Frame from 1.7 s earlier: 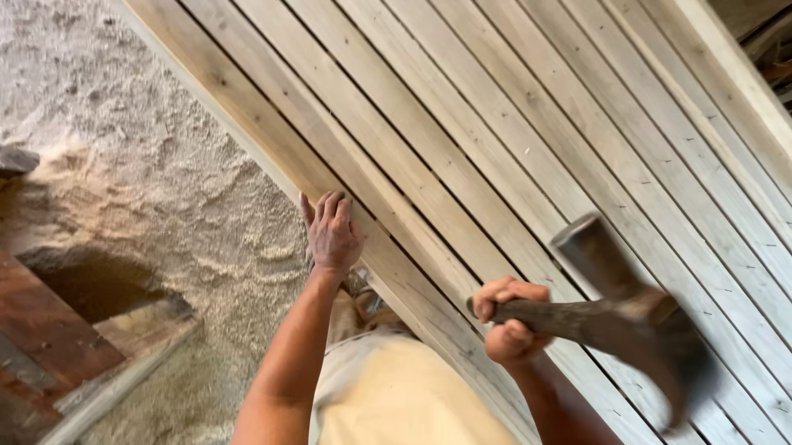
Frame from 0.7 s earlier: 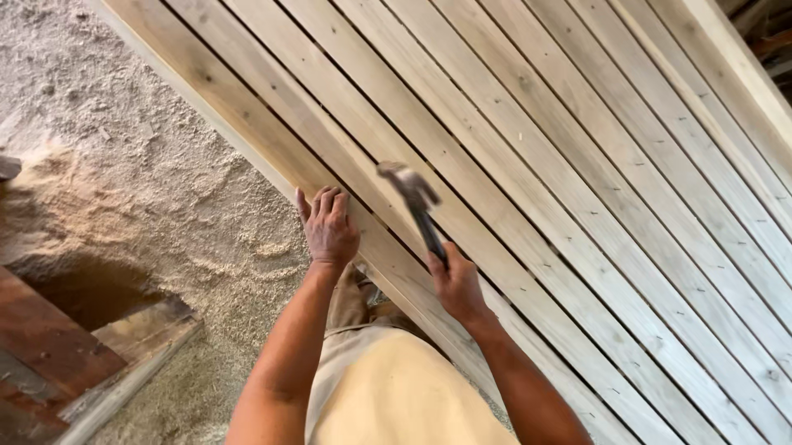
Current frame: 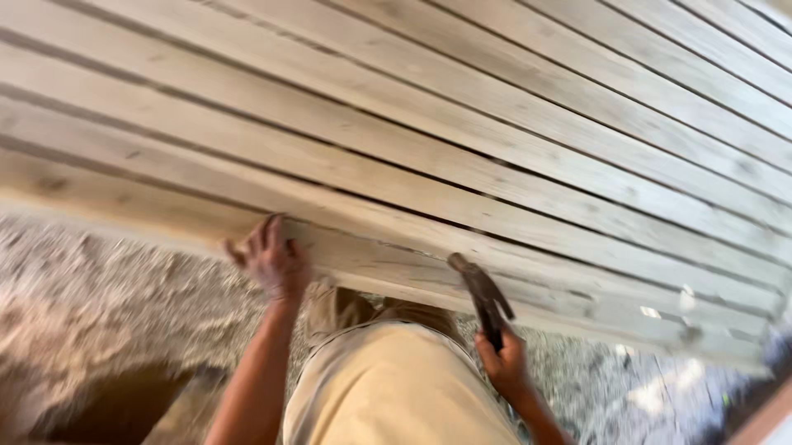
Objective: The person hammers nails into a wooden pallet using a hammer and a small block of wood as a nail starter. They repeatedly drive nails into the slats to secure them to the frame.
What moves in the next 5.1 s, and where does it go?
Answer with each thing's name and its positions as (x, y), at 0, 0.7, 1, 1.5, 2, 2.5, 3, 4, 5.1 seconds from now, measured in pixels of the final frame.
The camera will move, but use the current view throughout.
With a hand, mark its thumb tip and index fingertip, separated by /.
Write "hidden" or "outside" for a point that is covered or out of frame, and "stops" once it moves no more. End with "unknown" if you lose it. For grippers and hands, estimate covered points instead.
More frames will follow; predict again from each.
claw hammer with black handle: (485, 309) (494, 287) (534, 295) (449, 261) (431, 270) (441, 241) (444, 243) (549, 172) (477, 202)
left hand: (287, 229)/(284, 211) (342, 269)/(316, 245) (339, 280)/(316, 252) (343, 277)/(319, 251) (347, 272)/(319, 248) (351, 272)/(318, 246) (354, 267)/(322, 240) (358, 266)/(325, 238) (392, 215)/(370, 176)
right hand: (481, 333)/(480, 331) (497, 314)/(492, 303) (513, 339)/(504, 324) (460, 296)/(463, 288) (448, 294)/(454, 289) (448, 264)/(456, 261) (456, 259)/(464, 250) (512, 219)/(512, 218) (473, 213)/(478, 221)

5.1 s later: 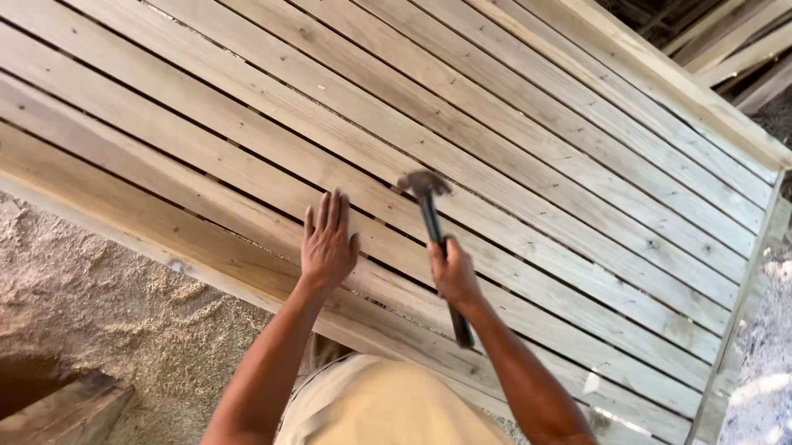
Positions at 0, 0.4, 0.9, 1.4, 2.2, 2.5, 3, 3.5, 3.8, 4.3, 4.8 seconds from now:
claw hammer with black handle: (434, 232) (489, 223) (440, 204) (509, 160) (452, 191) (496, 147) (443, 193) (496, 142) (534, 108) (460, 162) (612, 78)
left hand: (354, 237)/(337, 197) (367, 222)/(351, 179) (371, 215)/(357, 172) (377, 206)/(364, 166) (380, 203)/(366, 158) (380, 198)/(366, 153) (396, 175)/(389, 130) (406, 167)/(397, 121) (408, 162)/(399, 116) (409, 153)/(403, 107) (414, 141)/(410, 93)
right hand: (430, 242)/(434, 251) (464, 236)/(464, 235) (437, 219)/(447, 218) (486, 195)/(487, 200) (456, 193)/(469, 185) (473, 176)/(479, 182) (440, 201)/(447, 208) (488, 150)/(490, 160) (504, 147)/(509, 155) (452, 168)/(461, 175) (552, 116)/(545, 123)

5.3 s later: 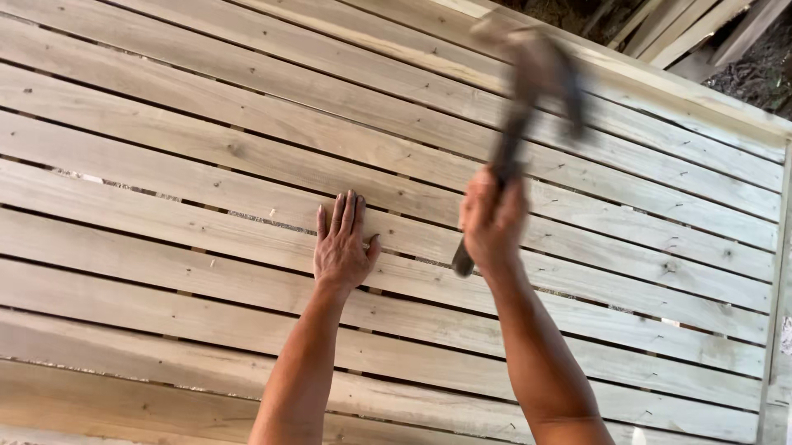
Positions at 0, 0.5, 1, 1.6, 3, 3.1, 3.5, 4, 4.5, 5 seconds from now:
claw hammer with black handle: (512, 133) (438, 202) (426, 213) (551, 190) (526, 141) (478, 156) (498, 139) (589, 56) (526, 80) (480, 161)
left hand: (378, 238)/(358, 196) (376, 235)/(357, 192) (378, 243)/(358, 201) (374, 220)/(365, 174) (370, 211)/(363, 164) (371, 212)/(365, 165) (372, 212)/(367, 165) (372, 212)/(364, 166) (366, 222)/(361, 173) (367, 226)/(364, 180)
right hand: (479, 187)/(477, 195) (433, 205)/(446, 212) (423, 210)/(435, 218) (518, 225)/(514, 233) (510, 152)/(511, 160) (470, 155)/(477, 169) (486, 152)/(492, 164) (566, 78)/(556, 90) (512, 92)/(519, 107) (466, 180)/(472, 195)

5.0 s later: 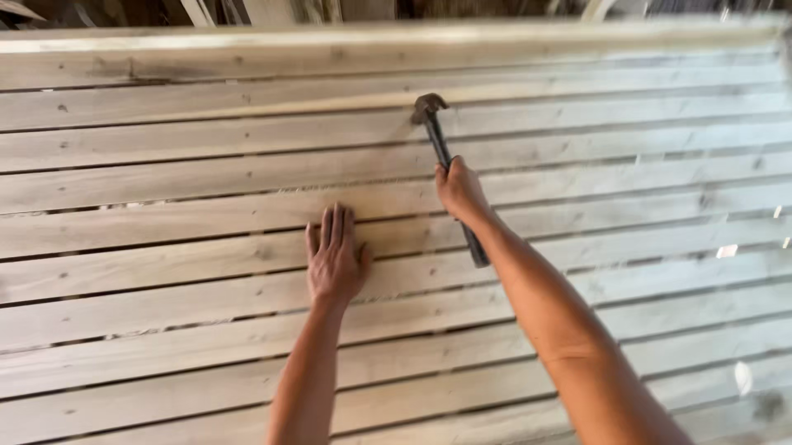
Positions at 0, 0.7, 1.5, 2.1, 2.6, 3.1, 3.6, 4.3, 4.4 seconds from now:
claw hammer with black handle: (443, 156) (486, 397) outside outside (601, 420) (564, 425) (578, 437) (656, 383) outside
left hand: (367, 254)/(348, 217) (401, 330)/(372, 296) (462, 385)/(433, 347) (467, 386)/(436, 347) stops
right hand: (438, 177)/(450, 187) (494, 428)/(508, 424) outside outside outside outside outside outside/(609, 436) outside

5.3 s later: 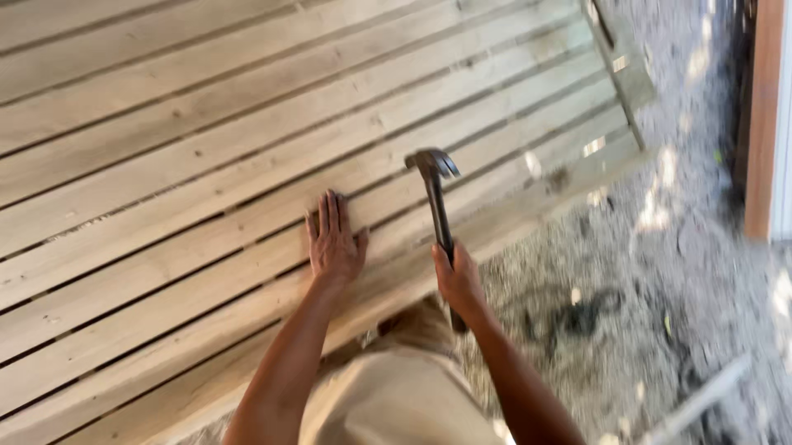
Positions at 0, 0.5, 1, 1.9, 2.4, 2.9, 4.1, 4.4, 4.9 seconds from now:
claw hammer with black handle: (439, 220) (435, 238) (440, 226) (475, 194) (489, 175) (457, 115) (407, 170) (417, 161) (410, 115)
left hand: (364, 229)/(339, 195) (364, 228)/(338, 191) (364, 223)/(337, 188) (367, 217)/(338, 181) (367, 213)/(338, 177) (369, 211)/(339, 172) (362, 207)/(333, 169) (342, 176)/(307, 145) (348, 179)/(309, 149)
right hand: (434, 245)/(438, 252) (436, 262)/(441, 260) (438, 250)/(445, 244) (447, 228)/(453, 224) (446, 211)/(451, 211) (446, 172)/(448, 173) (407, 192)/(417, 192) (416, 180)/(423, 188) (415, 132)/(424, 135)

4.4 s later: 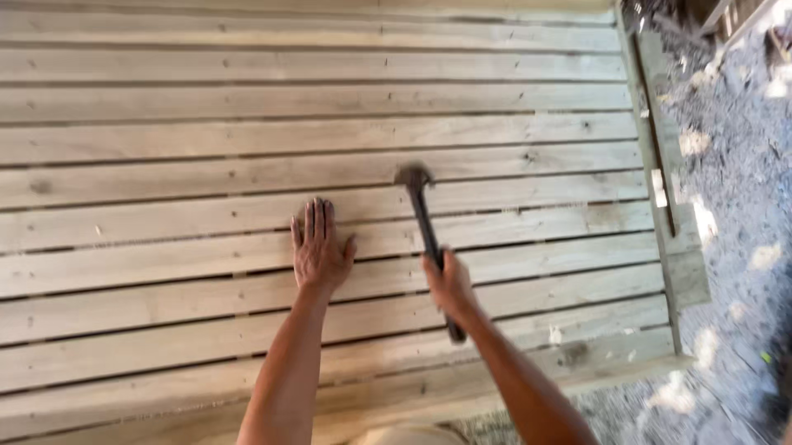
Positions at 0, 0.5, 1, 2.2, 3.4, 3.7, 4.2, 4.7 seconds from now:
claw hammer with black handle: (428, 235) (425, 193) (633, 183) (425, 187) (410, 191) (483, 76) (416, 103) (410, 126)
left hand: (354, 235)/(326, 200) (358, 239)/(327, 205) (355, 237)/(324, 203) (356, 237)/(324, 199) (355, 228)/(323, 190) (352, 219)/(321, 181) stops
right hand: (423, 254)/(430, 262) (427, 211)/(436, 214) (513, 215)/(505, 218) (424, 215)/(431, 223) (406, 207)/(414, 217) (458, 133)/(457, 145) (416, 141)/(423, 153) (406, 155)/(408, 169)

